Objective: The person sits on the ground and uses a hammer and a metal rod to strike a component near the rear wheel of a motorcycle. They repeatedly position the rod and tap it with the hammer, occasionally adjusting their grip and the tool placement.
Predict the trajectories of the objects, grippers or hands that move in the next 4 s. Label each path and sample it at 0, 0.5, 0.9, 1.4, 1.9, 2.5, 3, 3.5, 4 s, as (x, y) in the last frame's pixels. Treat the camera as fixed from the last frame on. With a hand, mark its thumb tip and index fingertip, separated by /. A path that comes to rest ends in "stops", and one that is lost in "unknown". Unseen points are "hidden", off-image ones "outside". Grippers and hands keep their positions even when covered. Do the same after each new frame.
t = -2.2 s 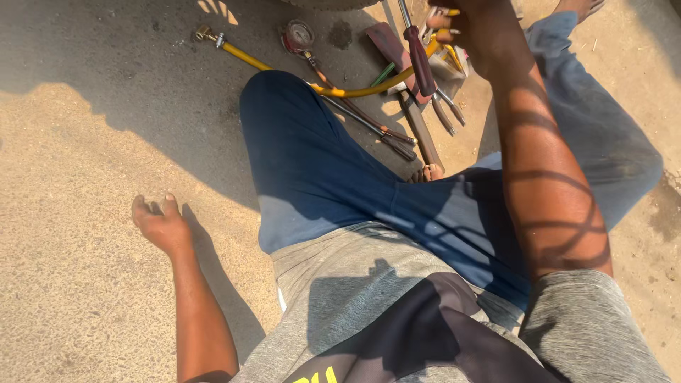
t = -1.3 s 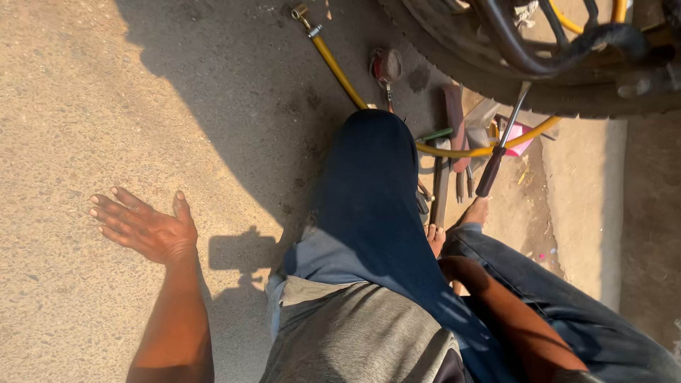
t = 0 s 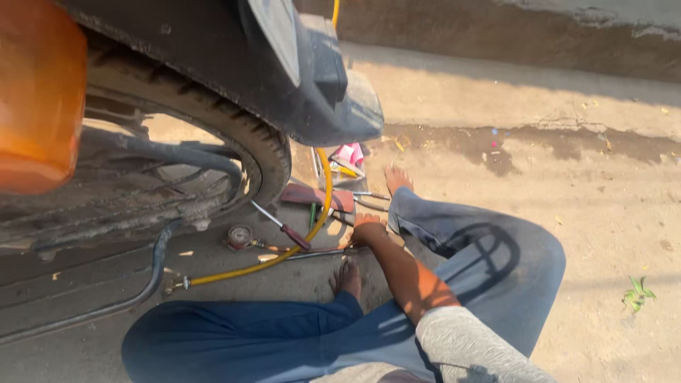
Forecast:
hammer with wooden handle: (347, 219) (354, 230) (376, 249) (374, 244) (374, 236) (383, 272) (419, 252) (424, 253) (429, 261)
long screwdriver with dark red handle: (282, 227) (262, 218) (272, 242) (272, 242) (292, 237) (298, 218) (331, 189) (321, 186) (326, 186)
motorcycle rear wheel: (170, 149) (170, 149) (170, 149) (202, 192) (223, 230) stops
left hand: (214, 327)/(171, 325) (297, 241)/(300, 232) (271, 213)/(246, 209) (247, 161)/(241, 151) (282, 224)/(279, 200) (318, 229)/(315, 223) (354, 186)/(344, 180) (350, 185)/(334, 182) (356, 186)/(344, 175)
right hand: (345, 240)/(359, 218) (351, 238)/(363, 234) (365, 256)/(372, 264) (355, 236)/(340, 255) (366, 225)/(363, 238) (384, 262)/(374, 281) (406, 255)/(409, 255) (388, 250)/(398, 241) (415, 242)/(421, 241)

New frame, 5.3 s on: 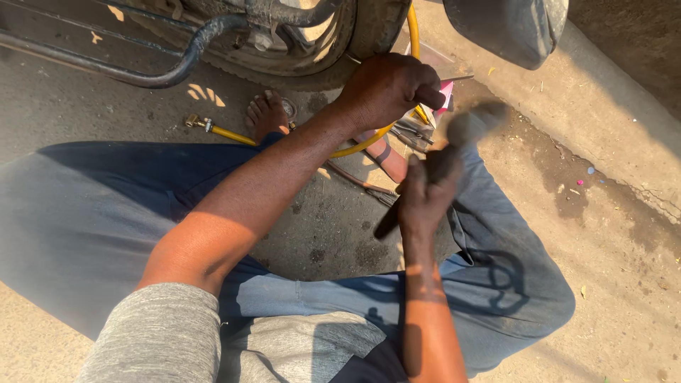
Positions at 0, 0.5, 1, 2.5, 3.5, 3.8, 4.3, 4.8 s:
hammer with wooden handle: (438, 168) (422, 162) (416, 161) (371, 205) (397, 178) (457, 199) (478, 193) (451, 199)
long screwdriver with dark red handle: (398, 81) (398, 102) (377, 110) (366, 109) (368, 107) (371, 107) (367, 112) (366, 104)
left hand: (434, 101)/(424, 95) (418, 109)/(415, 107) (403, 116)/(397, 113) (387, 128)/(398, 109) (397, 119)/(402, 107) (409, 123)/(401, 107) (398, 128)/(385, 121) (404, 127)/(392, 118)
right hand: (421, 158)/(441, 152) (407, 166)/(416, 166) (393, 161)/(400, 159) (393, 175)/(385, 179) (387, 173)/(385, 169) (427, 182)/(432, 178) (451, 193)/(455, 188) (420, 178)/(425, 175)

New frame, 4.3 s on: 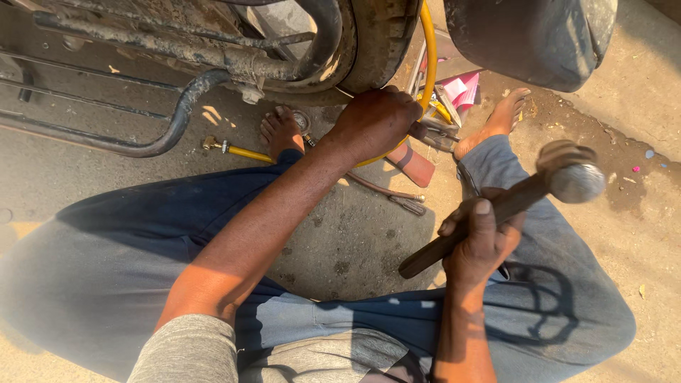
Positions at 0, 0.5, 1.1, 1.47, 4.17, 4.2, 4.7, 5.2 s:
hammer with wooden handle: (509, 205) (477, 213) (426, 189) (413, 189) (417, 210) stops
long screwdriver with dark red handle: (383, 115) (382, 109) (374, 111) (371, 112) (378, 148) (381, 163) (349, 146) (379, 124)
motorcycle rear wheel: (309, 43) (309, 43) (309, 43) (309, 43) hidden hidden (312, 79) (315, 73)
left hand: (417, 133)/(402, 126) (422, 133)/(409, 123) (404, 133)/(400, 123) (401, 132)/(399, 127) unknown
right hand: (478, 205)/(482, 198) (441, 191)/(447, 186) (410, 183)/(412, 182) (406, 182)/(411, 180) (386, 189)/(397, 191) (400, 202)/(414, 203) (354, 177)/(368, 147) (386, 126)/(379, 98)

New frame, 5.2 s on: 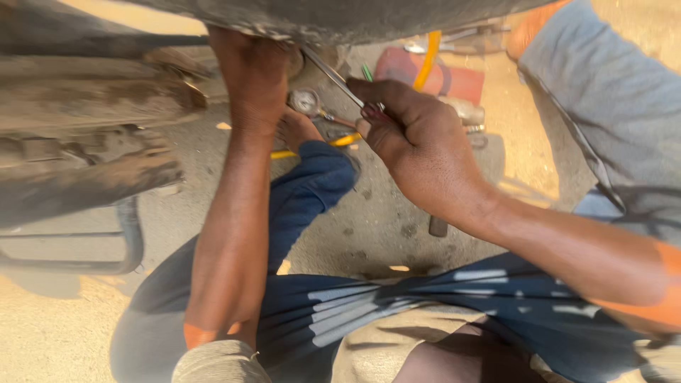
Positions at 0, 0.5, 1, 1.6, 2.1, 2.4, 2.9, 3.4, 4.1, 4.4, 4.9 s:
long screwdriver with dark red handle: (360, 103) (371, 79) (372, 78) (373, 77) (352, 102) (353, 94) (366, 116) (361, 88) (382, 43) (383, 36) (386, 22)
motorcycle rear wheel: (282, 59) (254, 31) (226, 86) (250, 46) (241, 33) (206, 10) (243, 20) (244, 68) (242, 44) (217, 17) outside
left hand: (287, 33)/(248, 2) (314, 34)/(303, 9) (271, 58)/(273, 36) (309, 48)/outside (295, 32)/outside (251, 46)/(240, 34) (326, 63)/(290, 36) (308, 62)/(330, 37) (328, 43)/(291, 32) (315, 49)/(304, 38) (335, 10)/(306, 28)
right hand: (366, 105)/(348, 70) (377, 100)/(375, 77) (405, 38)/(424, 11) (388, 103)/(368, 79) (358, 116)/(348, 85) (361, 122)/(349, 77) (381, 143)/(373, 121) (368, 86)/(356, 52) (396, 29)/(410, 7) outside (375, 59)/(404, 38)

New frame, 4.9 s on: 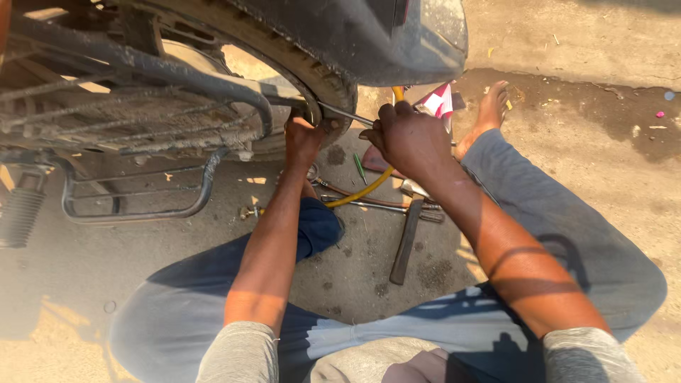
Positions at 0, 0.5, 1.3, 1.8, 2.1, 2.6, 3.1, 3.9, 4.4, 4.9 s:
long screwdriver with dark red handle: (371, 123) (352, 165) (373, 128) (364, 144) (366, 140) (369, 135) (372, 129) (361, 140) (364, 123) (382, 136)
motorcycle rear wheel: (239, 74) (267, 89) (275, 122) (268, 89) (262, 115) (227, 87) (243, 81) (265, 86) (255, 82) (253, 74)
left hand: (340, 117)/(319, 126) (339, 147)/(316, 116) (340, 141)/(326, 127) (343, 138)/(330, 121) (341, 124)/(323, 108) (330, 100)/(319, 91) (338, 105)/(315, 73) (345, 134)/(321, 100) (345, 131)/(321, 102) (347, 110)/(316, 90)
right hand: (363, 143)/(382, 134) (355, 180)/(357, 172) (370, 138)/(364, 132) (369, 151)/(382, 144) (374, 103)/(391, 94) (362, 58)/(381, 49) (374, 143)/(390, 147) (362, 141)/(355, 129) (362, 130)/(390, 131) (385, 148)/(406, 152)

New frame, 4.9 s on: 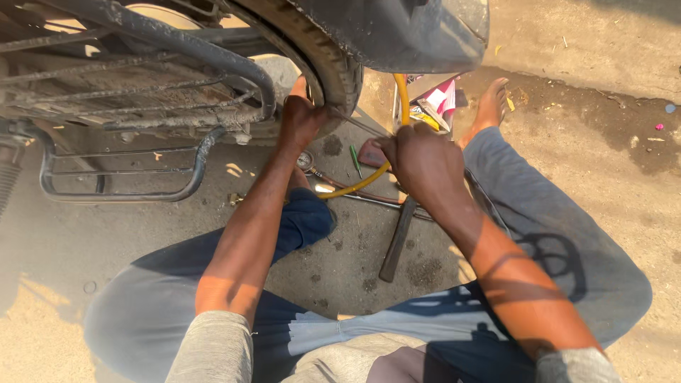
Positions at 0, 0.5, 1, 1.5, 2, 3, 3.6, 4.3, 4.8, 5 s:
long screwdriver with dark red handle: (381, 135) (343, 158) (360, 139) (370, 134) (384, 102) (363, 126) (380, 169) (381, 91) (372, 118) (380, 164)
motorcycle rear wheel: (250, 59) (253, 61) (265, 79) (251, 60) (224, 53) (258, 61) (244, 59) (231, 47) (237, 51) (243, 56)
left hand: (347, 105)/(316, 80) (335, 93)/(326, 91) (344, 98)/(339, 85) (346, 100)/(338, 94) (344, 89)/(338, 83) (350, 109)/(343, 91) (348, 91)/(345, 68) (330, 63)/(325, 38) (324, 54)/(319, 34) (314, 88)/(300, 77)
right hand: (383, 149)/(405, 153) (349, 173)/(353, 157) (356, 143)/(355, 126) (369, 143)/(382, 144) (376, 103)/(394, 83) (366, 137)/(368, 121) (380, 176)/(385, 166) (379, 113)/(381, 84) (372, 138)/(384, 127) (373, 175)/(385, 169)

